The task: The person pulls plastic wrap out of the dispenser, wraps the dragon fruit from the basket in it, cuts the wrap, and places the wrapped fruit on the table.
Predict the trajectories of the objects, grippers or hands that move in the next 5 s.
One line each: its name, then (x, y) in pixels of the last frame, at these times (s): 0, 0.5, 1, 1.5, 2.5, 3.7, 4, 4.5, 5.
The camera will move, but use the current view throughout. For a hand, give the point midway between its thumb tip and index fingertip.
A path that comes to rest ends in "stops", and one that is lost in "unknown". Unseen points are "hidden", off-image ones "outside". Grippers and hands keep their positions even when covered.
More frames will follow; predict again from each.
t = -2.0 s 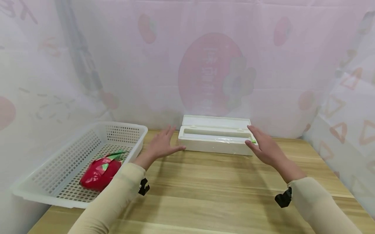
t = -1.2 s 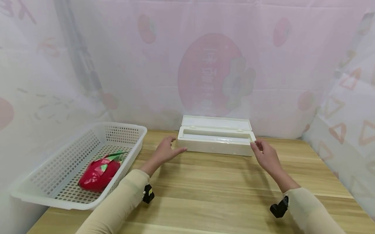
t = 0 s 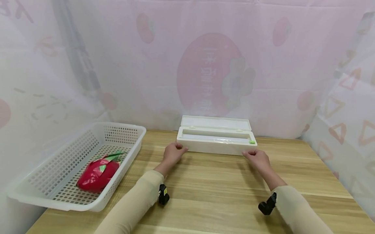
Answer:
clear plastic wrap sheet: (216, 144) (216, 144) (215, 145) (215, 146) (216, 147) (216, 143) (216, 142) (216, 140) (217, 136)
left hand: (180, 148) (182, 148) (182, 148) (182, 148) (184, 148) (182, 139) (181, 138) (181, 135) (180, 130)
right hand: (240, 154) (240, 153) (238, 152) (239, 152) (237, 151) (241, 143) (241, 143) (242, 141) (245, 135)

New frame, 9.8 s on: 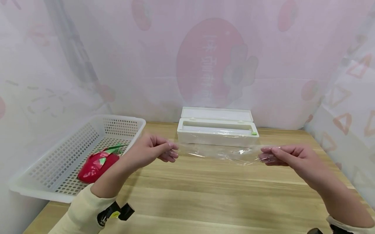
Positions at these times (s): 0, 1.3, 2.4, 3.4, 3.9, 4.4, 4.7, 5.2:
clear plastic wrap sheet: (218, 145) (215, 168) (217, 171) stops
left hand: (171, 148) (169, 190) (167, 198) (177, 189) (175, 191) unknown
right hand: (261, 152) (250, 200) (252, 212) (244, 192) (243, 194) stops

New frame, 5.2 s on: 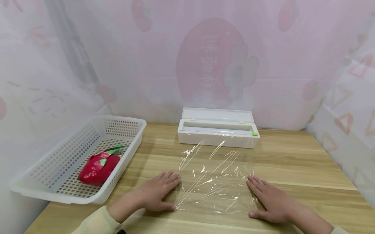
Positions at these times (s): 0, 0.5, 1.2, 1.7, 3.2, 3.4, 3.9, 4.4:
left hand: (174, 192) (170, 181) (138, 155) (111, 145) (104, 157) stops

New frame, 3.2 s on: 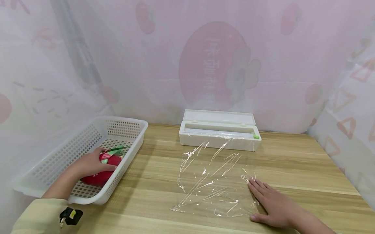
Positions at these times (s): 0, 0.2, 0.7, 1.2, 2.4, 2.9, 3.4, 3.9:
red and green dragon fruit: (101, 169) (101, 169) (100, 169) (100, 167) (99, 144) (99, 141) (101, 139) (117, 138)
left hand: (105, 158) (105, 158) (105, 158) (105, 157) (100, 146) (101, 142) (103, 141) (118, 140)

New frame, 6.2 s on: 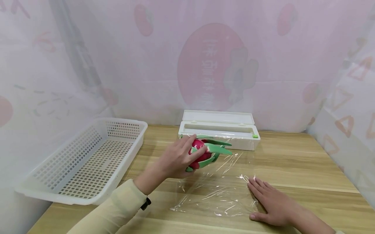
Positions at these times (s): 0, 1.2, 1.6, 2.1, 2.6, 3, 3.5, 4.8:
red and green dragon fruit: (199, 153) (221, 160) (221, 160) (219, 162) stops
left hand: (197, 158) (217, 163) (218, 163) (217, 164) (216, 166) (216, 167) (219, 168) (202, 169)

